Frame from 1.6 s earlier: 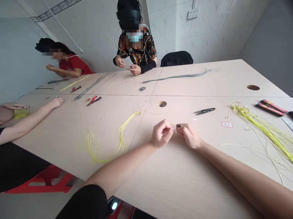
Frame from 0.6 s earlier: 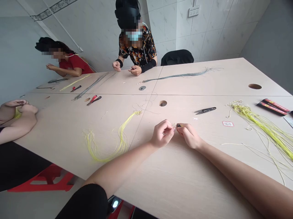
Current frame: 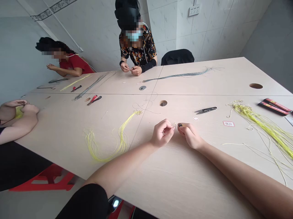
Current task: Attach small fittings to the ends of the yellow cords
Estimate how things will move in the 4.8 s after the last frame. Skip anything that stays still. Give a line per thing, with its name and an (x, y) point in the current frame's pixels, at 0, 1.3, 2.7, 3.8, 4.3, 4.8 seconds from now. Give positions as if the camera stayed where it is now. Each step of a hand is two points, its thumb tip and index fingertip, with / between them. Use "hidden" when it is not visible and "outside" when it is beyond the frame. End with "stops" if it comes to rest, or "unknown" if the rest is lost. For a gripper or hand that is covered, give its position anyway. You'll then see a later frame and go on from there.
yellow and black lighter: (180, 126) (180, 126) (188, 125) (210, 109) hidden hidden
thin yellow cord: (174, 125) (175, 126) (175, 126) (185, 112) hidden hidden
left hand: (175, 128)/(169, 133) (175, 128)/(170, 133) (174, 128)/(170, 132) (172, 134)/(175, 132) (169, 128)/(170, 123) (170, 127)/(172, 124)
right hand: (179, 127)/(186, 132) (177, 126)/(184, 133) (179, 126)/(181, 129) (199, 109)/(198, 111) unknown

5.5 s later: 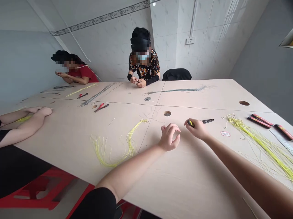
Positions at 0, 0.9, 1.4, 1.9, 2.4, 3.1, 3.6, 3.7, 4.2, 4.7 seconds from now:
yellow and black lighter: (191, 123) (185, 126) (184, 127) (185, 126) (185, 126) (186, 127) (187, 129) (185, 133) (183, 139) (182, 139)
thin yellow cord: hidden hidden hidden (147, 121) (160, 117) (175, 128) (176, 127) (173, 127) (175, 128) (176, 129)
left hand: (178, 136)/(180, 133) (161, 120)/(160, 120) (142, 122)/(145, 123) (143, 123)/(144, 125) (161, 117)/(159, 118) (177, 127)/(174, 128) (175, 127)/(173, 128) (172, 126)/(170, 128) (173, 124)/(175, 124) (174, 127)/(171, 134)
right hand: (189, 126)/(186, 127) (182, 128)/(184, 130) (182, 129)/(183, 130) (183, 128)/(182, 130) (183, 129)/(182, 130) (177, 129)/(175, 130) (179, 128)/(177, 130) (180, 130)/(176, 131) (179, 131)/(175, 133) (181, 131)/(178, 132)

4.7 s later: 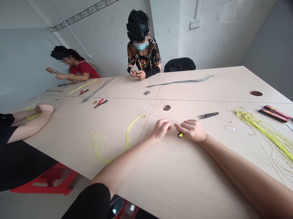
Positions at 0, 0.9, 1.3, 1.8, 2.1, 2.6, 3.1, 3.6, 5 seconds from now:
yellow and black lighter: (181, 134) (186, 124) (186, 124) (186, 123) (186, 121) (183, 120) (180, 125) stops
right hand: (180, 126)/(176, 128) (178, 125)/(176, 127) (179, 126)/(177, 127) (180, 125)/(178, 127) (179, 124)/(177, 125) (179, 125)/(183, 129) (179, 127)/(186, 131) (180, 127)/(186, 130) (178, 126)/(185, 128)

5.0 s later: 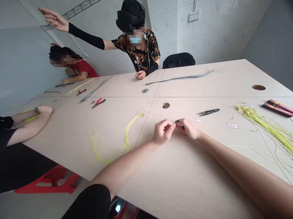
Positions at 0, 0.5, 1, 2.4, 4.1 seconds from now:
yellow and black lighter: (179, 123) (178, 123) (178, 122) (178, 122) (265, 102)
right hand: (178, 124)/(184, 126) (177, 124)/(184, 126) (177, 124)/(184, 127) (177, 124)/(184, 127) (251, 104)/(259, 104)

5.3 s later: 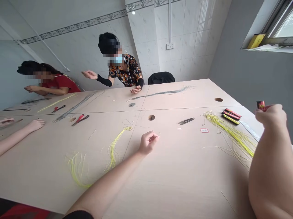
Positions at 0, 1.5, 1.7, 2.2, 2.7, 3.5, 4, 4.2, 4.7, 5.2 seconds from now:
red and black lighter: (264, 106) (161, 134) (161, 135) (167, 133) (171, 138) (165, 135) stops
left hand: (159, 136)/(154, 142) (153, 133)/(151, 140) (153, 133)/(151, 140) (154, 134)/(152, 140) (154, 133)/(152, 140) (155, 135)/(153, 141) (157, 136)/(154, 143) stops
right hand: (247, 106)/(251, 105) (161, 133)/(163, 139) (160, 136)/(161, 140) (168, 126)/(169, 138) (181, 144)/(174, 143) (162, 134)/(167, 142) stops

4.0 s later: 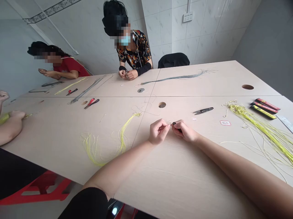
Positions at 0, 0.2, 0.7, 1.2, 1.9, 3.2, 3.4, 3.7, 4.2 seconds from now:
red and black lighter: (176, 127) (177, 126) (177, 125) (176, 126) (175, 125) (176, 125) (176, 125) (175, 130) (173, 132)
right hand: (175, 126)/(181, 132) (174, 125)/(180, 131) (174, 125)/(180, 131) (174, 125)/(180, 130) (173, 125)/(179, 130) (173, 125)/(180, 131) (172, 128)/(180, 131) (170, 134)/(177, 134) (169, 137)/(172, 136)

